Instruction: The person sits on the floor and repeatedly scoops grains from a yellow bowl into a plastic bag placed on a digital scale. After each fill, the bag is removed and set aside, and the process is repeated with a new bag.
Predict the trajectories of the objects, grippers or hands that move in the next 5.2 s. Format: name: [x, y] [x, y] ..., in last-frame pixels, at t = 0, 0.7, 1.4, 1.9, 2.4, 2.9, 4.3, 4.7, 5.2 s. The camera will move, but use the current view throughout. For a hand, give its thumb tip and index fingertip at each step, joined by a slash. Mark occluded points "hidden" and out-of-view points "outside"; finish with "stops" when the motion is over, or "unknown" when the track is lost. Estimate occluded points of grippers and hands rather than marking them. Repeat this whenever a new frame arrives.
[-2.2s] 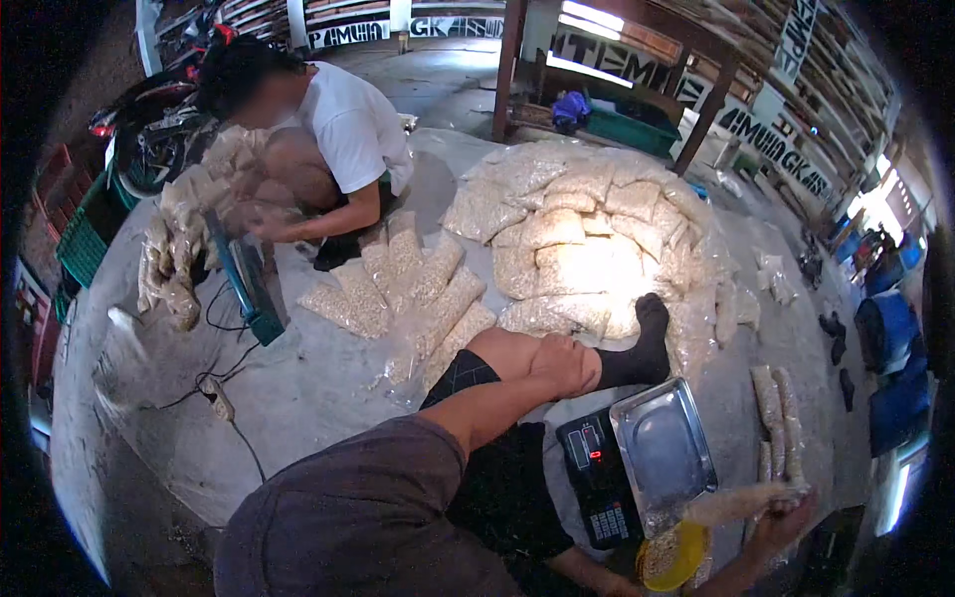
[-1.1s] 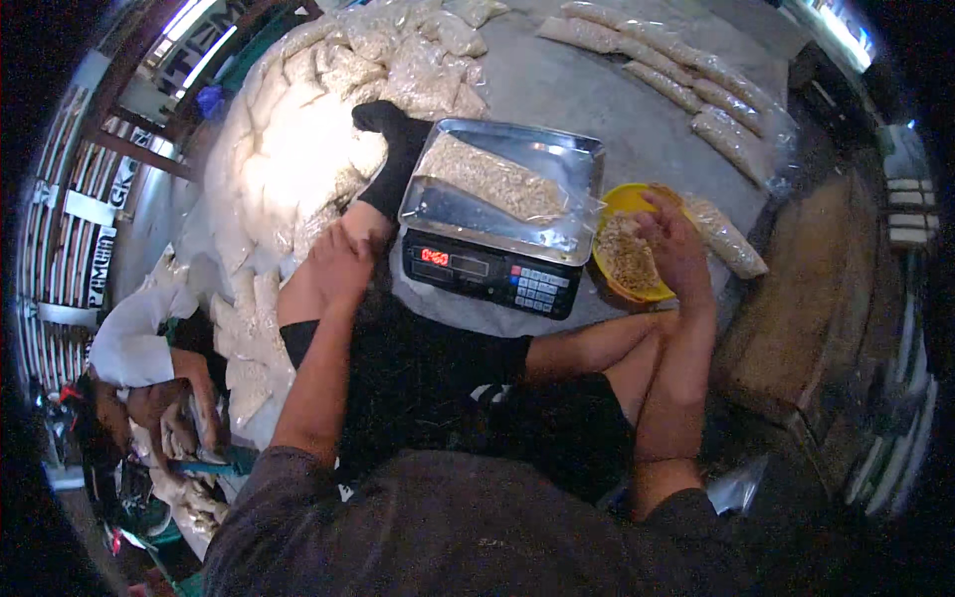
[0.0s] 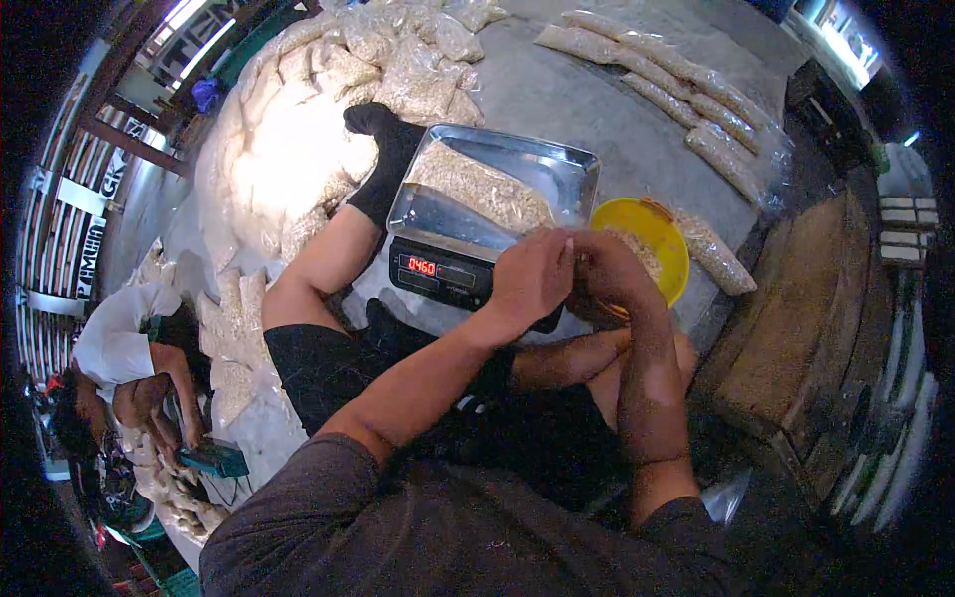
clear plastic bag of grains: [480, 188] [486, 188] [487, 195] [487, 195] [487, 195] [342, 219] hidden hidden hidden
clear plastic bag of grains: [725, 161] [725, 161] [725, 161] [725, 161] [725, 161] [725, 161] [725, 161] [748, 130] [527, 158]
left hand: [567, 247]/[559, 249] [520, 218]/[522, 204] [545, 385]/[547, 360] [543, 387]/[546, 359] [603, 279]/[608, 243] [332, 224]/[315, 196] [371, 183]/[348, 194] [380, 182]/[349, 190] [383, 185]/[360, 196]
right hand: [567, 262]/[559, 250] [549, 248]/[567, 247] [647, 223]/[650, 228] [648, 221]/[657, 229] [650, 232]/[652, 234] [663, 221]/[664, 218] [774, 198]/[768, 210] [795, 109]/[794, 122] [620, 144]/[624, 158]

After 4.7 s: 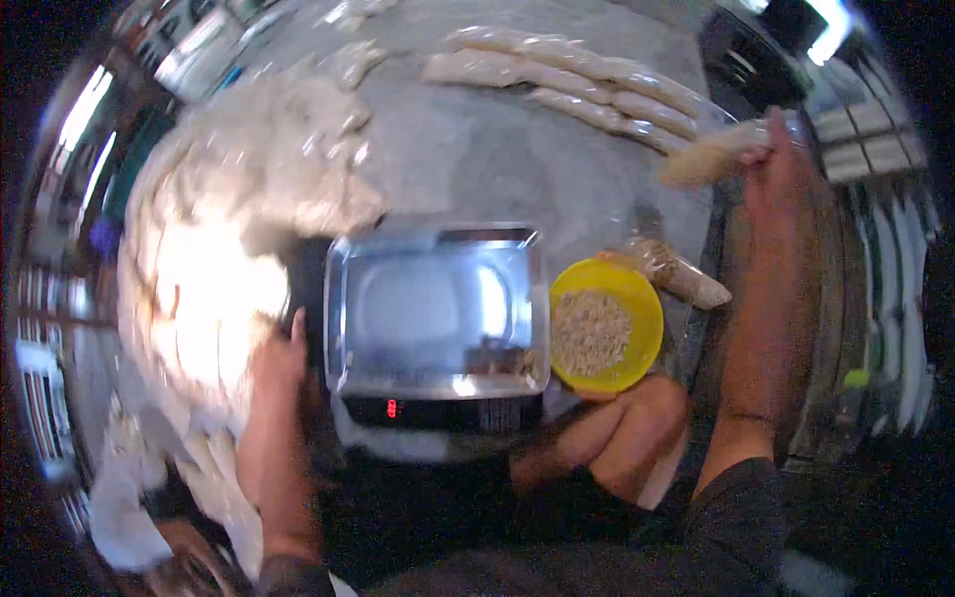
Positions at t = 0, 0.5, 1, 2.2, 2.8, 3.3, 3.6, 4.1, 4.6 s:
clear plastic bag of grains: [713, 155] [454, 262] [424, 281] [403, 279] [299, 531] hidden hidden hidden hidden
clear plastic bag of grains: hidden hidden hidden hidden hidden hidden [654, 112] [654, 112] [757, 131]
left hand: [299, 316]/[270, 328] [303, 323]/[284, 335] [302, 334]/[278, 340] [533, 355]/[533, 308] [205, 588]/[198, 573] [235, 521]/[229, 518] [295, 360]/[265, 348] [297, 336]/[264, 317] [321, 319]/[278, 313]
right hand: [762, 112]/[761, 128] [575, 245]/[581, 257] [598, 302]/[614, 279] [598, 299]/[595, 275] [627, 266]/[623, 246] [666, 331]/[666, 299] [627, 217]/[629, 213] [734, 108]/[723, 114] [762, 50]/[755, 70]

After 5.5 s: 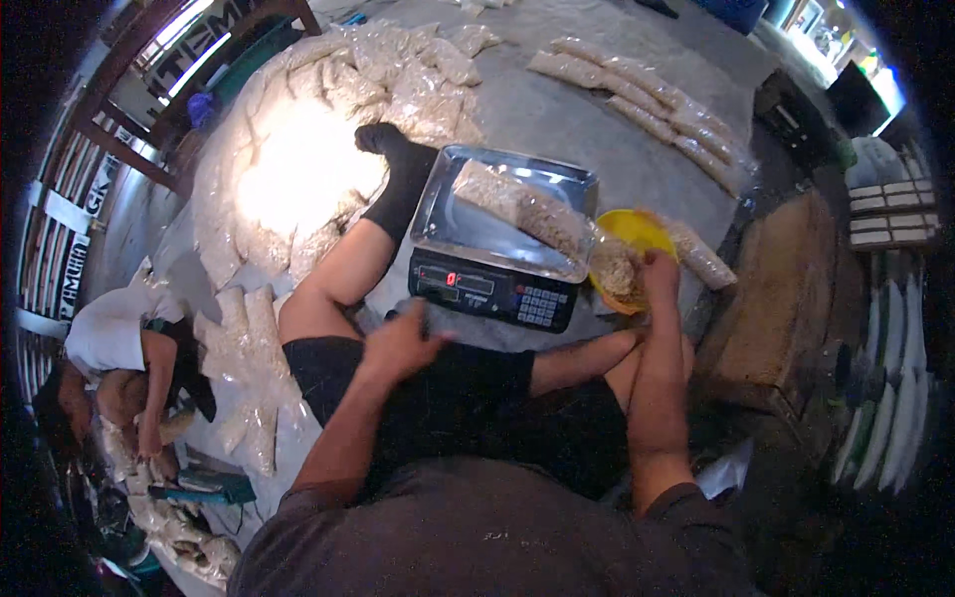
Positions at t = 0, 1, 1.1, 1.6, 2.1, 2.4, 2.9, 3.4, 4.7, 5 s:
clear plastic bag of grains: [521, 206] [494, 206] [490, 206] [492, 200] [489, 202] [489, 201] [495, 202] [501, 206] [286, 404] hidden
left hand: [440, 341]/[409, 323] [563, 243]/[559, 236] [559, 240]/[557, 235] [551, 231]/[553, 224] [526, 222]/[529, 208] [526, 222]/[527, 211] [525, 221]/[527, 211] [552, 371]/[560, 346] [181, 371]/[190, 362] [249, 424]/[251, 422]
right hand: [635, 241]/[646, 242] [573, 260]/[566, 245] [569, 265]/[564, 247] [561, 259]/[561, 242] [549, 255]/[563, 251] [545, 252]/[557, 247] [598, 227]/[599, 239] [623, 228]/[633, 237] [631, 229]/[631, 224] [618, 226]/[619, 226]

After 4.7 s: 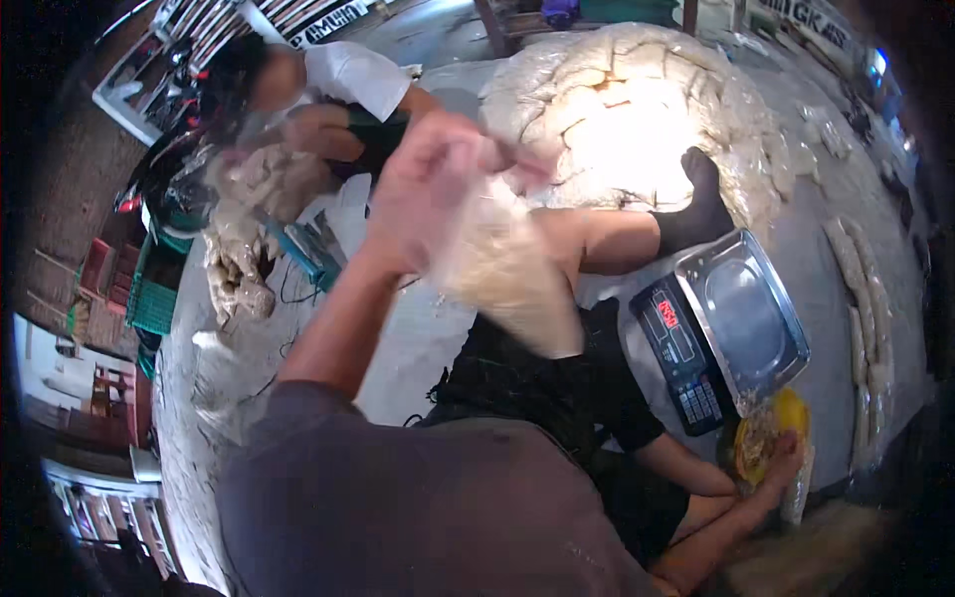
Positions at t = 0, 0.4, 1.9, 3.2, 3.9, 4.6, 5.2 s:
clear plastic bag of grains: hidden hidden [912, 378] [748, 301] stops
left hand: [508, 163]/[521, 168] [417, 248]/[419, 248] [700, 235]/[676, 208] [608, 448]/[636, 398] [622, 446]/[638, 435] [618, 465]/[660, 434] [774, 418]/[800, 392]

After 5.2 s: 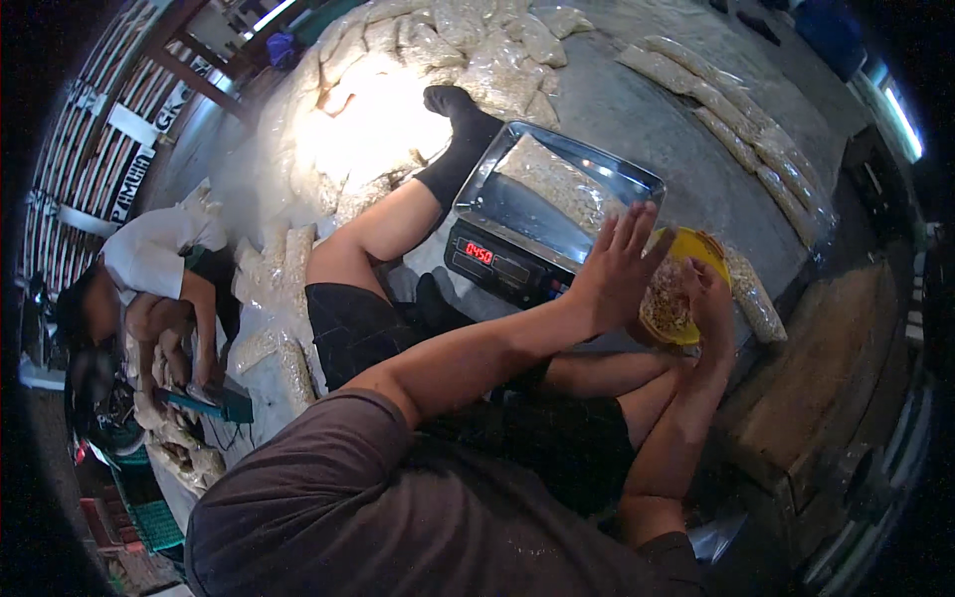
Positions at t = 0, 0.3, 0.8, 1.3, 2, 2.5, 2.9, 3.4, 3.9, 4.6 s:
clear plastic bag of grains: [561, 184] [543, 179] [287, 353] hidden hidden hidden hidden hidden hidden hidden
clear plastic bag of grains: [655, 69] [655, 69] [655, 69] [655, 69] [655, 69] [646, 65] [697, 65] [561, 142] [571, 195] [571, 195]
left hand: [655, 276]/[667, 233] [602, 222]/[613, 204] [165, 310]/[184, 307] [311, 294]/[302, 285] [488, 125]/[453, 126] [478, 126]/[441, 124] [490, 123]/[457, 129] [430, 191]/[416, 173] [421, 279]/[398, 228] [679, 285]/[671, 270]
right hand: [688, 261]/[684, 261] [707, 251]/[696, 247] [724, 262]/[719, 258] [756, 275]/[760, 260] [719, 140]/[720, 158] [702, 76]/[709, 84] [766, 17]/[768, 24] [701, 163]/[704, 169] [713, 251]/[715, 249] [707, 263]/[709, 258]

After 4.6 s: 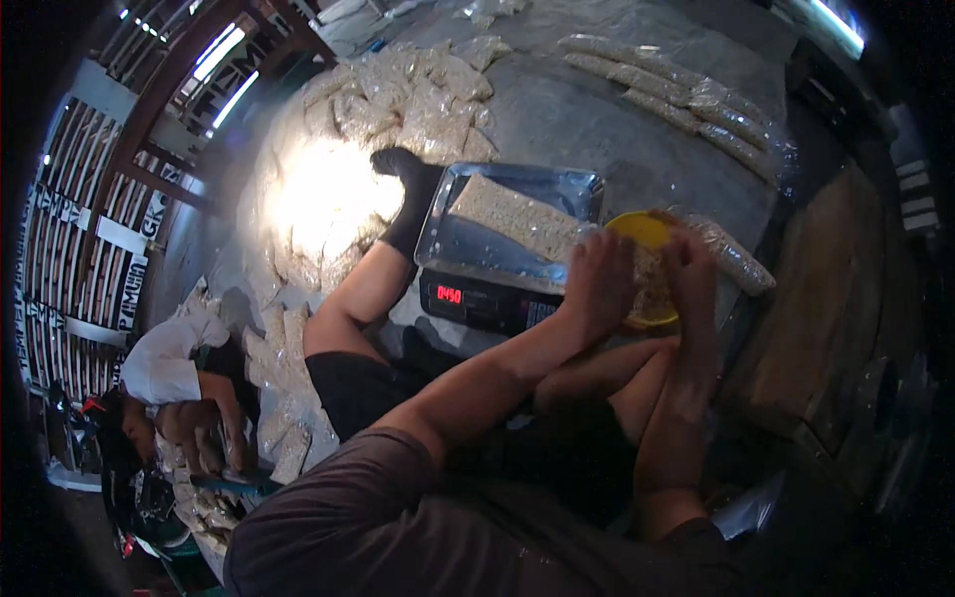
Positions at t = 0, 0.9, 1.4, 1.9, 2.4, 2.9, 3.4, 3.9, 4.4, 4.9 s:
clear plastic bag of grains: [518, 218] [518, 218] [518, 218] [503, 212] [298, 363] hidden hidden hidden hidden hidden
clear plastic bag of grains: [660, 110] [658, 115] [658, 117] [782, 193] [473, 203] [503, 221] [503, 221] [503, 221] [501, 216] [491, 212]
left hand: [639, 270]/[627, 258] [571, 399]/[569, 384] [571, 401]/[569, 387] [596, 267]/[607, 253] [198, 369]/[207, 348] [307, 379]/[301, 381] [481, 366]/[472, 347] [550, 414]/[535, 419] [553, 416]/[543, 414] [538, 258]/[539, 234]
right hand: [666, 239]/[670, 234] [715, 160]/[721, 160] [712, 154]/[712, 154] [786, 70]/[783, 73] [617, 184]/[619, 191] [712, 201]/[705, 211] [663, 226]/[671, 227] [620, 279]/[620, 266] [594, 286]/[596, 262] [578, 270]/[587, 261]

